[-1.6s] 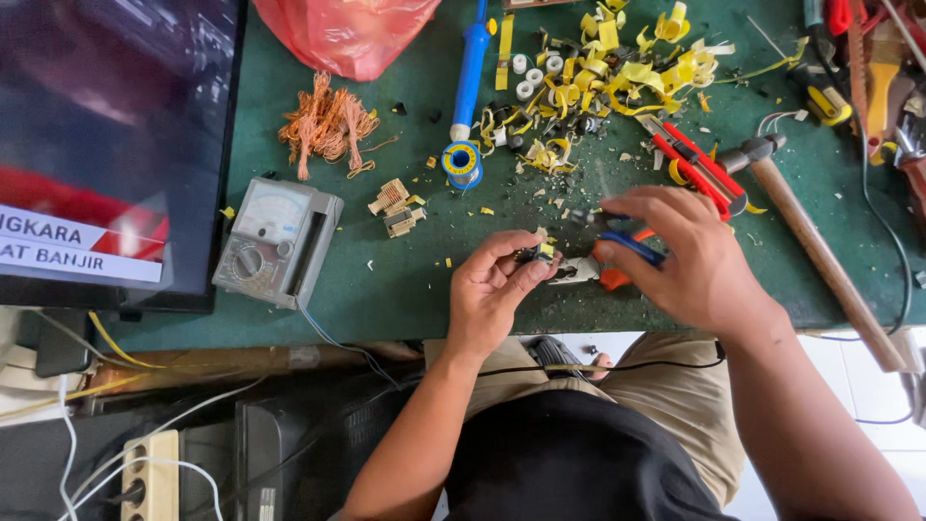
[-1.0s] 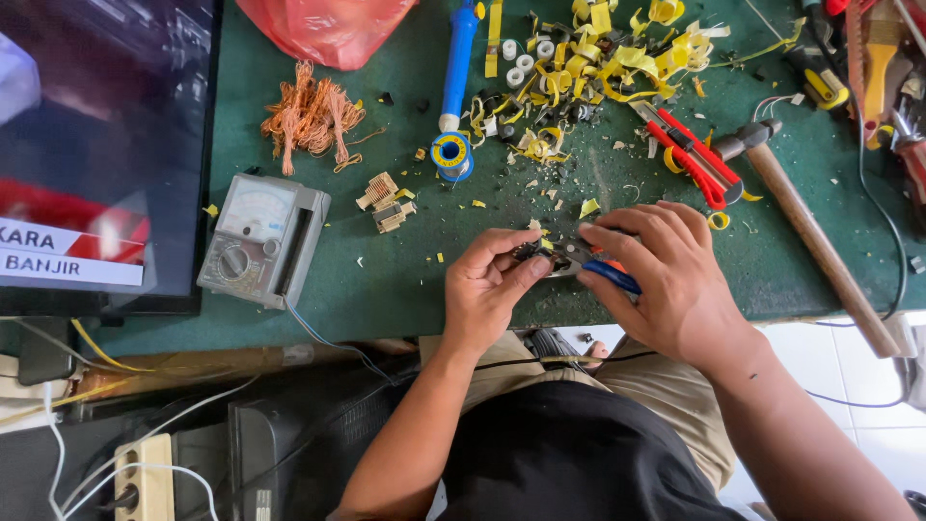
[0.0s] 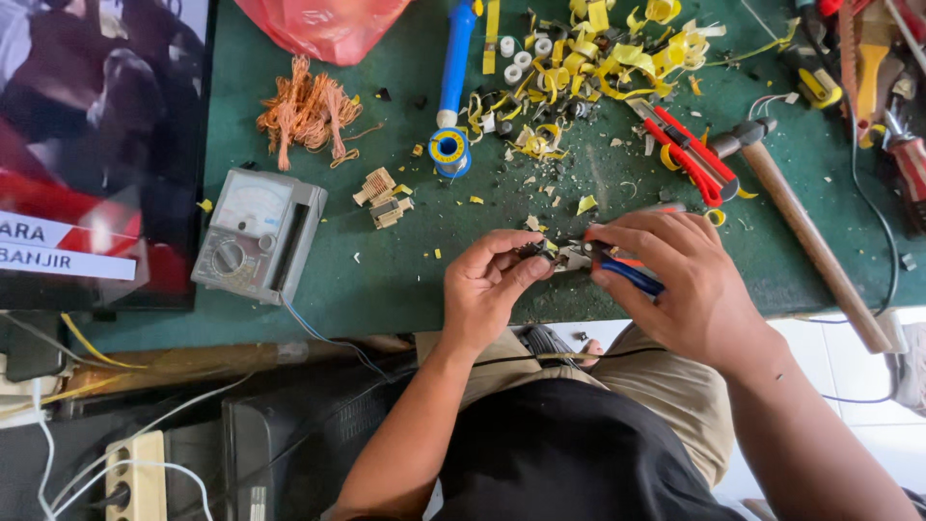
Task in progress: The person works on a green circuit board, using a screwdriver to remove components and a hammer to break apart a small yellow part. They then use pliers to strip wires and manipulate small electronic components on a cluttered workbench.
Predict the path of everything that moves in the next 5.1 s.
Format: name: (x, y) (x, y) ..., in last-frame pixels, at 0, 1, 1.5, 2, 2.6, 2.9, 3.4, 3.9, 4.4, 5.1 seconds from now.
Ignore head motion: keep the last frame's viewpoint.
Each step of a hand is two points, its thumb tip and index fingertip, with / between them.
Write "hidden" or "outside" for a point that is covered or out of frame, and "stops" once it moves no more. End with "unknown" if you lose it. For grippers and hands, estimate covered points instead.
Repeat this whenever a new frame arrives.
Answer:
small black transformer with yellow tape: (535, 250) (492, 263) hidden hidden (566, 166) (575, 101) (570, 135) stops
blue-handled wire cutters: (613, 265) (602, 287) (645, 253) (626, 231) (642, 162) (611, 124) (602, 116) (593, 108) (616, 100) (616, 102)
left hand: (541, 265)/(533, 238) (512, 260)/(500, 255) unknown
right hand: (591, 274)/(592, 233) (594, 287)/(584, 265) (644, 258)/(618, 240) (627, 232)/(607, 214) (626, 172)/(622, 151) (596, 146)/(597, 112) (589, 150)/(589, 117) (599, 127)/(593, 124) (588, 150)/(582, 141) (594, 143)/(585, 123)

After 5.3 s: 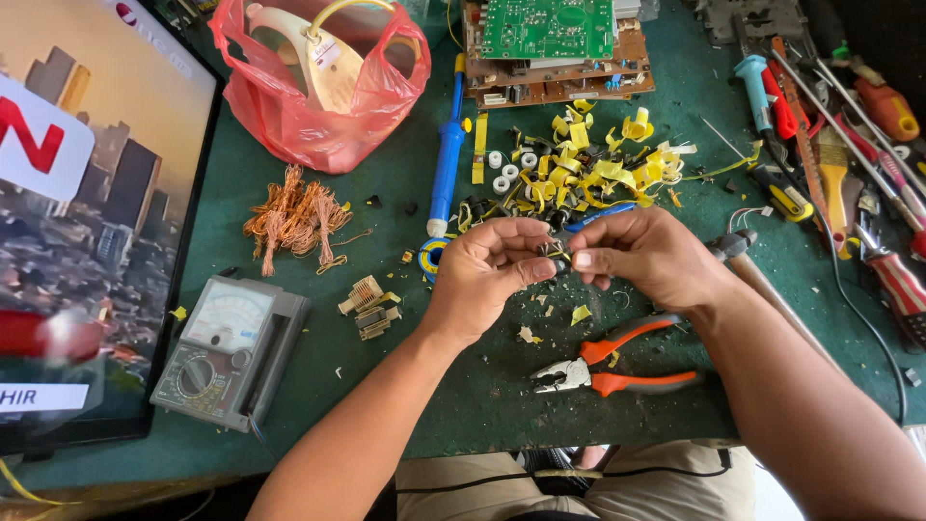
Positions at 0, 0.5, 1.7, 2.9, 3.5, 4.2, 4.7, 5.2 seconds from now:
small black transformer with yellow tape: (556, 255) (555, 258) (557, 246) (519, 215) (518, 218) (527, 226) (526, 226) (517, 224)
blue-handled wire cutters: (596, 219) (606, 219) hidden (602, 204) (588, 228) (585, 242) stops
left hand: (554, 265)/(543, 228) (543, 264)/(544, 234) (551, 260)/(548, 220) (520, 231)/(507, 201) (521, 232)/(504, 208) (531, 243)/(513, 216) (530, 243)/(513, 216) (509, 231)/(507, 206)
right hand: (574, 265)/(570, 257) (578, 263)/(572, 259) (581, 247)/(563, 231) (623, 206)/(613, 218) (568, 252)/(576, 225) (566, 252)/(576, 241) stops

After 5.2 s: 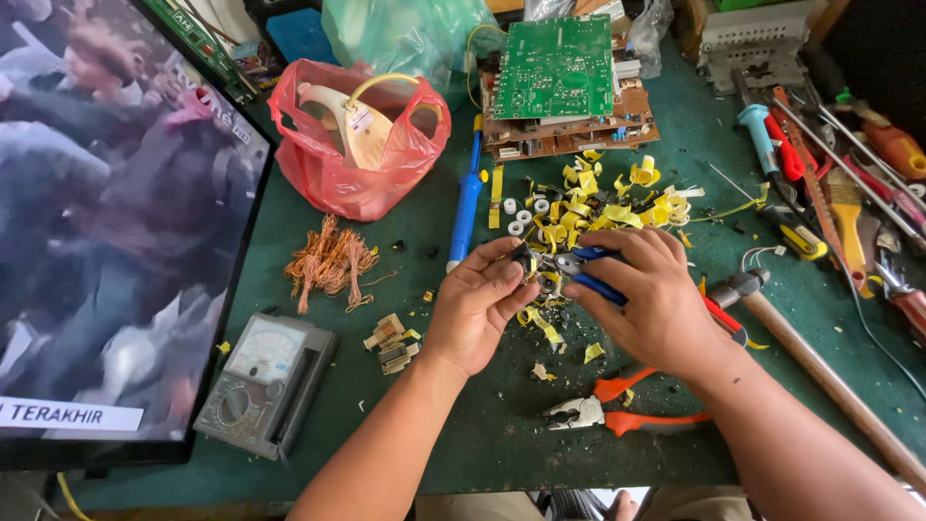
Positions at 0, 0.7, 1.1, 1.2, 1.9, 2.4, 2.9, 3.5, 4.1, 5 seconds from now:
small black transformer with yellow tape: (525, 262) (525, 263) (532, 265) (531, 262) (532, 266) (530, 263) (539, 264) (536, 266) (536, 269) (542, 273)
blue-handled wire cutters: (589, 272) (588, 287) (584, 276) (588, 277) (587, 287) (608, 268) (592, 273) (592, 287) stops
left hand: (517, 269)/(516, 246) (520, 276)/(515, 251) (522, 274)/(523, 246) (521, 271)/(521, 244) (526, 276)/(521, 250) (526, 271)/(521, 245) (541, 279)/(528, 252) (539, 279)/(525, 252) (536, 280)/(529, 252) (531, 280)/(534, 255)
right hand: (570, 287)/(581, 275) (568, 294)/(577, 299) (575, 284)/(578, 309) (575, 284)/(577, 296) (570, 293)/(578, 290) (593, 276)/(604, 272) (576, 287)/(590, 273) (570, 294)/(579, 292) (575, 295)/(582, 302) (572, 288)/(593, 301)

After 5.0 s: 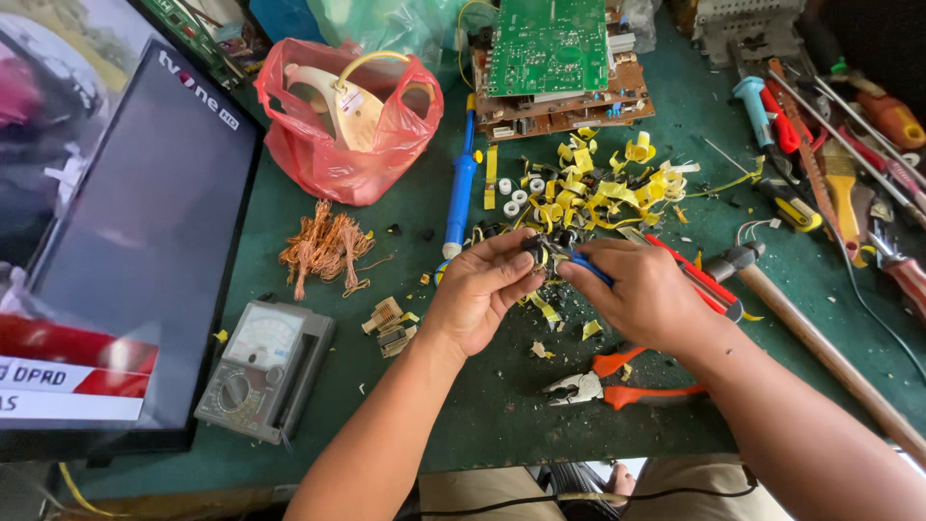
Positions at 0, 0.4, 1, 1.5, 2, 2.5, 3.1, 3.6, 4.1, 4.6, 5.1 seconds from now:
blue-handled wire cutters: (583, 263) (598, 249) (581, 252) (575, 258) (573, 258) (589, 266) (606, 249) (601, 256) (614, 246) (612, 244) (592, 256)
left hand: (527, 259)/(529, 234) (520, 251)/(514, 222) (529, 253)/(515, 217) (532, 255)/(512, 224) (522, 248)/(517, 233) (523, 251)/(520, 229) (521, 251)/(519, 225) (551, 275)/(539, 232) (541, 263)/(529, 227) (548, 272)/(533, 240) (533, 259)/(522, 233)
right hand: (568, 265)/(588, 278) (578, 258)/(596, 275) (564, 268)/(582, 257) (560, 272)/(581, 266) (559, 269)/(583, 267) (567, 266)/(576, 279) (586, 258)/(596, 260) (567, 275)/(576, 259) (585, 253)/(592, 243) (582, 254)/(589, 250) (575, 265)/(587, 263)

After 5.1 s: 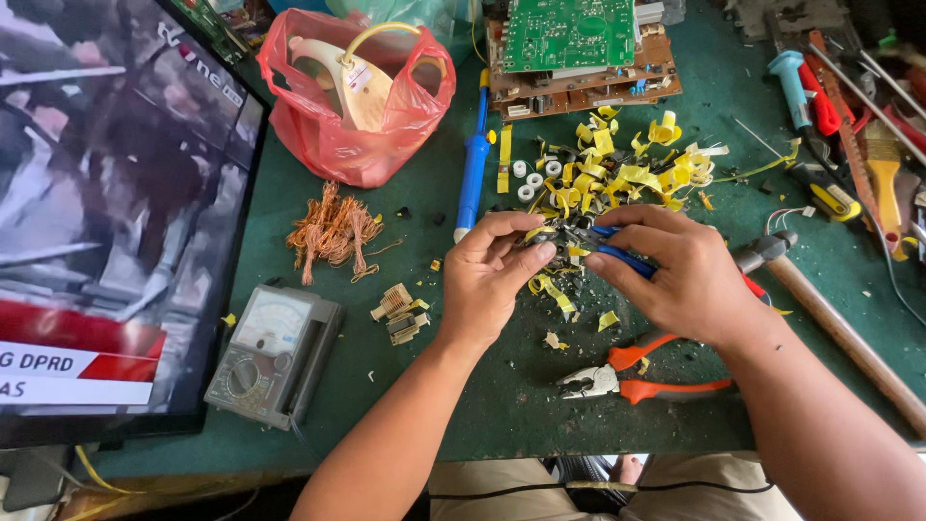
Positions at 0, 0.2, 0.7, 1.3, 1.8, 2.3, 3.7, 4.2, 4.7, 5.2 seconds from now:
blue-handled wire cutters: (612, 247) (610, 249) (603, 259) (587, 248) (595, 254) (601, 254) (608, 251) (611, 254) (618, 249) (609, 252)
right hand: (593, 257)/(606, 254) (590, 258)/(606, 260) (584, 255)/(608, 278) (591, 251)/(601, 291) (582, 258)/(596, 283) (580, 257)/(601, 271) (585, 259)/(614, 264) (591, 250)/(609, 287) (597, 240)/(608, 266) (588, 253)/(607, 269)

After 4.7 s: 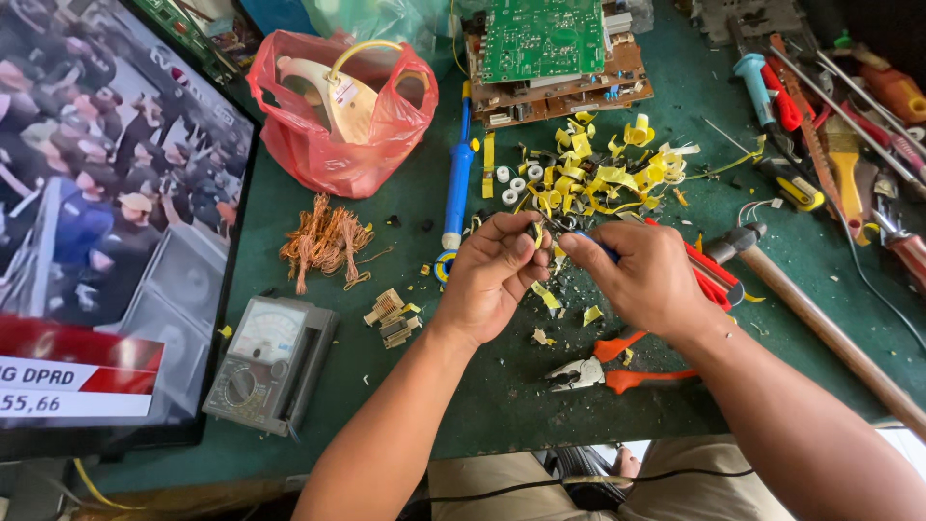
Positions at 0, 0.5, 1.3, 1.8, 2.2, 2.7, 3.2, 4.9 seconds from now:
small black transformer with yellow tape: (537, 234) (531, 242) (521, 226) (532, 230) (518, 227) (523, 231) (529, 233) (518, 217)
blue-handled wire cutters: (599, 247) (590, 251) (623, 240) (611, 251) (611, 251) (611, 251) (611, 251) hidden
red utility knife: (706, 271) (706, 271) (706, 271) (706, 271) (649, 246) (512, 223) (544, 238) hidden
left hand: (530, 243)/(535, 221) (531, 250)/(531, 227) (514, 248)/(520, 212) (526, 255)/(534, 216) (516, 245)/(512, 216) (515, 243)/(513, 224) (520, 247)/(519, 231) (505, 235)/(510, 209)
right hand: (576, 238)/(588, 263) (568, 251)/(588, 266) (592, 249)/(627, 250) (691, 186)/(695, 185) (664, 244)/(668, 208) (609, 235)/(600, 188) (568, 268)/(558, 239) unknown

